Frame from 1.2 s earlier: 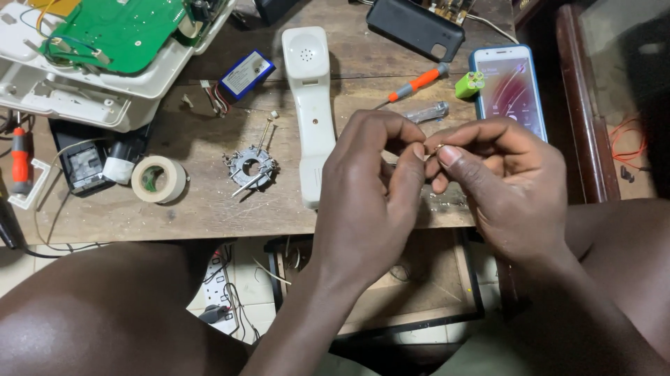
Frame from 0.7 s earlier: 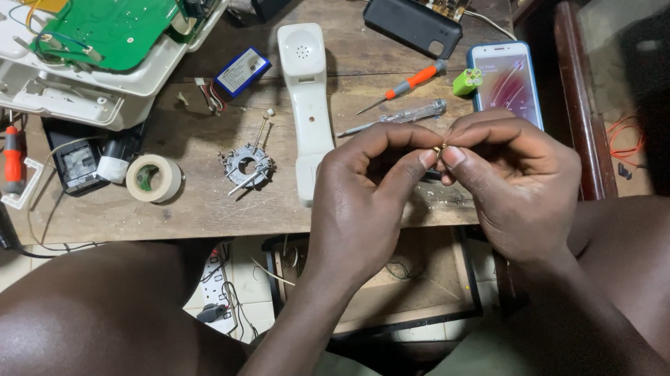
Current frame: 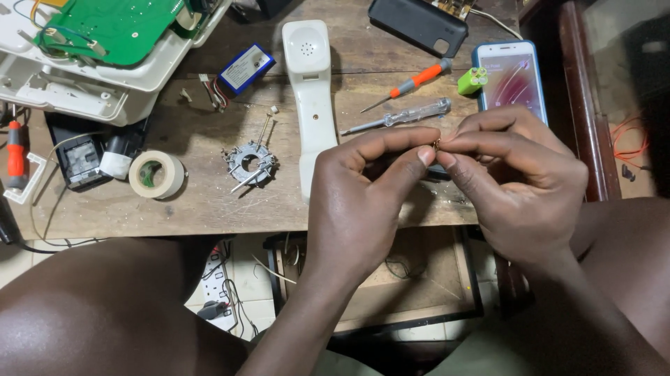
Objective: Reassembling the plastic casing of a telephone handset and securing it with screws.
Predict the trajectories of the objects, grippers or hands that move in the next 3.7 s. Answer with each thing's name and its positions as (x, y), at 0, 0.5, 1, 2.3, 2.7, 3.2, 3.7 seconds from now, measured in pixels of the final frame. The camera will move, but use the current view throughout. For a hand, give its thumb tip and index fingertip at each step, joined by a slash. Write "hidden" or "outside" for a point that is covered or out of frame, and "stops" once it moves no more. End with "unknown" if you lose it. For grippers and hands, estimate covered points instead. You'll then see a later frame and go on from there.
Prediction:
black-handled screwdriver: (432, 171) (432, 171) (432, 171) (432, 171) (432, 171) (413, 167) (434, 145)
small brass fasteners: (437, 145) (436, 151) (435, 151) (434, 152) (416, 139) (402, 137) (402, 137)
left hand: (428, 150)/(436, 136) (427, 150)/(429, 135) (430, 150)/(425, 136) (402, 148)/(408, 131) (350, 144)/(355, 132) (337, 144)/(307, 126) (353, 146)/(303, 95)
right hand: (437, 152)/(447, 138) (437, 158)/(447, 142) (438, 152)/(446, 136) (434, 152)/(441, 148) (423, 140)/(415, 130) (404, 177)/(413, 153) (427, 158)/(426, 123)

